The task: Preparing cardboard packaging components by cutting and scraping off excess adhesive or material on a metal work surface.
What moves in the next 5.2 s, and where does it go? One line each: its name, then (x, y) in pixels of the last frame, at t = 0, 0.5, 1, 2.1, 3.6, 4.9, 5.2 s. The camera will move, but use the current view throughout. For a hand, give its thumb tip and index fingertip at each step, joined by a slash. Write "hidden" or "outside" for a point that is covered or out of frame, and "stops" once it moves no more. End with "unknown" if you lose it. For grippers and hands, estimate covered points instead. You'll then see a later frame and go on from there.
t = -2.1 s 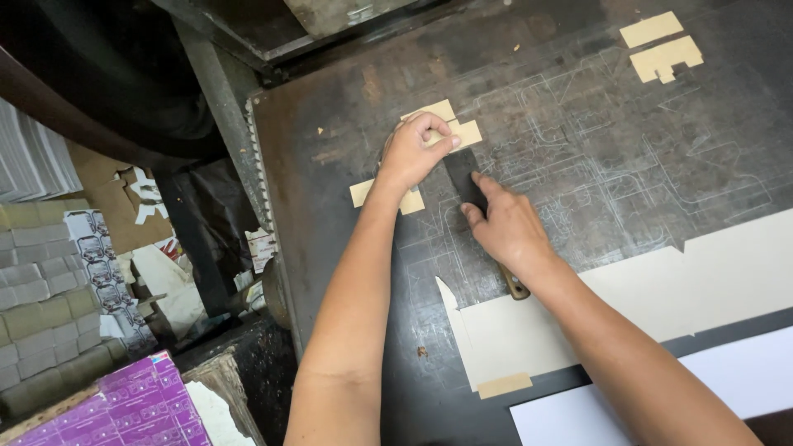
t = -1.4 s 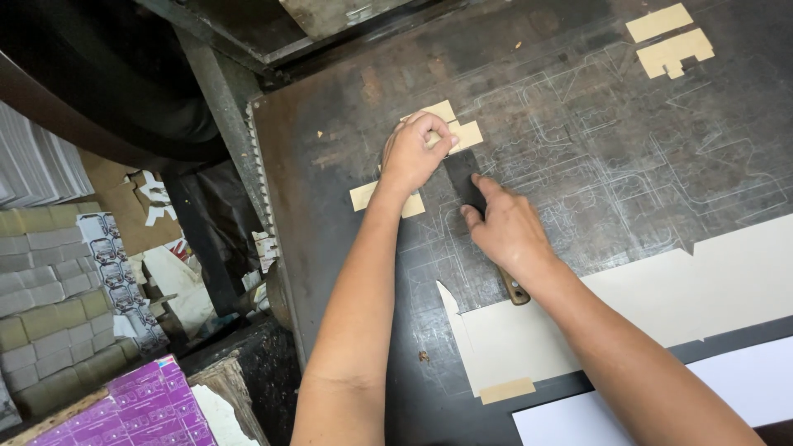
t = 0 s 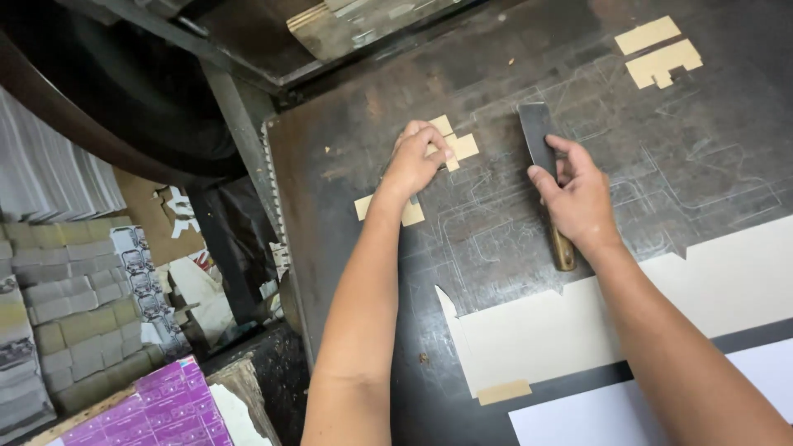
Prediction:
left hand: (450, 154)/(443, 149) (446, 151)/(444, 137) (447, 152)/(437, 126) (452, 147)/(434, 124) (445, 145)/(429, 123) (453, 148)/(444, 140) (439, 187)/(430, 177)

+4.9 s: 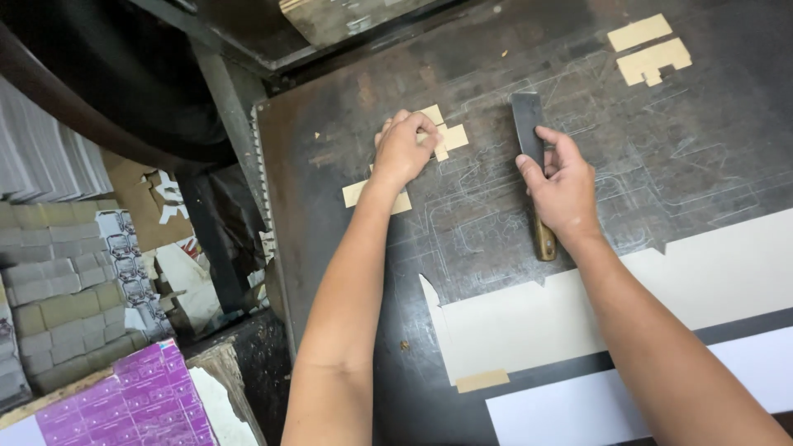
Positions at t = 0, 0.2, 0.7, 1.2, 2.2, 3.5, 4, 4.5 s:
putty knife with wooden handle: (534, 176) (527, 185) hidden hidden hidden outside stops
left hand: (438, 142)/(429, 134) (422, 180)/(413, 170) outside outside outside outside outside outside

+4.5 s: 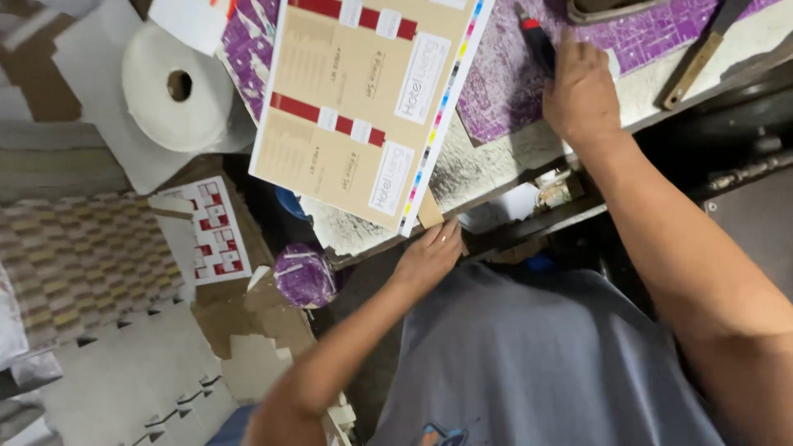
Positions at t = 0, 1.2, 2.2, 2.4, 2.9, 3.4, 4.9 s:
red and black utility knife: (538, 43) (560, 251) (568, 165) (556, 160) (526, 126) (519, 121) (764, 320)
long strip of brown paper tape: (429, 211) (519, 195) (453, 178) (460, 159) (455, 170) (453, 173) (519, 226)
small piece of brown paper tape: hidden hidden hidden hidden (504, 106) (503, 108) (655, 236)
left hand: (450, 254)/(459, 235) (478, 211)/(482, 195) (467, 133)/(464, 126) (472, 127)/(469, 105) (473, 135)/(496, 105) (473, 136)/(497, 107) (662, 243)/(661, 238)
right hand: (553, 85)/(569, 45) (537, 253)/(508, 219) (540, 182)/(564, 160) (536, 183)/(547, 158) (515, 159)/(516, 127) (507, 158)/(507, 127) (643, 280)/(649, 274)

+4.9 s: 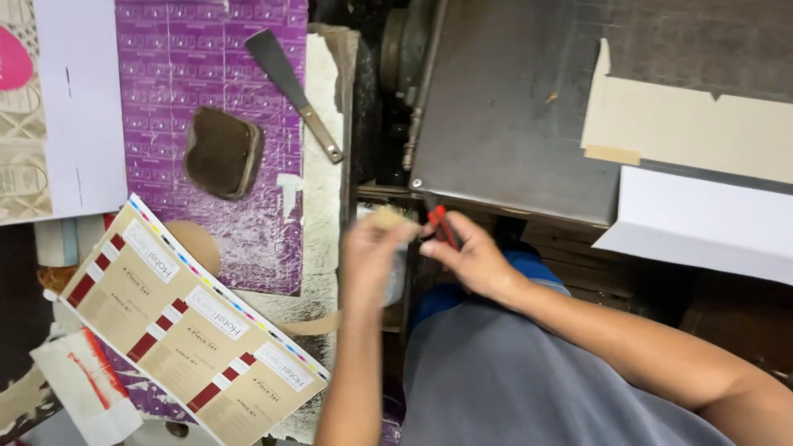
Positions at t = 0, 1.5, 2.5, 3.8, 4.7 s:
red and black utility knife: (444, 228) (566, 190) (563, 185) (560, 184) (563, 192)
small piece of brown paper tape: (394, 223) (536, 181) stops
left hand: (402, 221)/(399, 219) (524, 170)/(531, 149) (520, 164)/(536, 148) (519, 163)/(532, 160) (516, 164)/(532, 159)
right hand: (426, 247)/(429, 237) (568, 204)/(571, 180) (567, 203)/(571, 177) (576, 208)/(570, 175) (581, 218)/(575, 181)

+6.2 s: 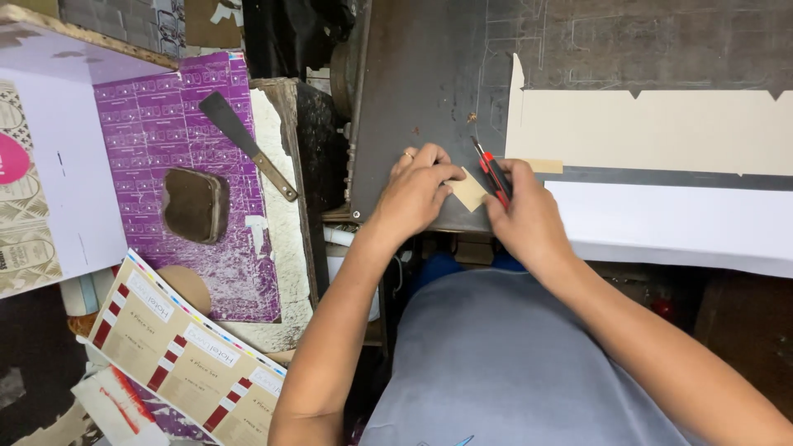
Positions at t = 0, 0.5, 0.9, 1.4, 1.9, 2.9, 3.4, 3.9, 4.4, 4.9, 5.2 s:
red and black utility knife: (494, 176) (485, 172) (473, 173) (455, 182) (387, 264) (611, 325) outside hidden hidden hidden hidden
small piece of brown paper tape: (467, 190) (466, 190) (462, 192) (440, 207) (383, 282) hidden hidden (788, 330) (581, 403) (359, 353) (307, 320)
left hand: (450, 191)/(462, 175) (476, 213)/(456, 162) (470, 213)/(448, 161) (439, 227)/(417, 200) (387, 288)/(383, 278) (399, 293)/(400, 293) unknown
right hand: (487, 200)/(503, 170) (474, 198)/(492, 168) (473, 200)/(478, 164) (449, 208)/(453, 179) (397, 286)/(392, 259) (616, 346)/(608, 305) outside unknown

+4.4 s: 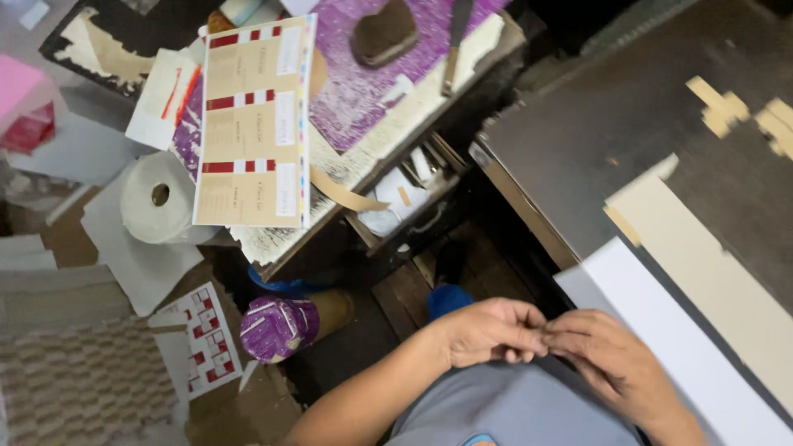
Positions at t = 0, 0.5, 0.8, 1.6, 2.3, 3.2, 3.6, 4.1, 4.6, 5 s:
small piece of brown paper tape: (543, 334) (420, 192) (405, 146) (374, 50) (374, 54) (370, 66) (390, 75) (418, 90) (725, 215) outside
left hand: (539, 345)/(546, 339) (414, 186)/(420, 186) (394, 131)/(385, 127) (393, 105)/(369, 47) (392, 105)/(368, 50) (384, 105)/(360, 51) (392, 93)/(368, 46) (400, 96)/(374, 45) (672, 227)/(685, 188) outside
right hand: (564, 357)/(554, 340) (426, 181)/(424, 178) (419, 102)/(420, 103) (383, 92)/(378, 64) (381, 95)/(377, 66) (374, 95)/(371, 68) (385, 93)/(374, 67) (422, 94)/(418, 82) (716, 218)/(712, 204) outside

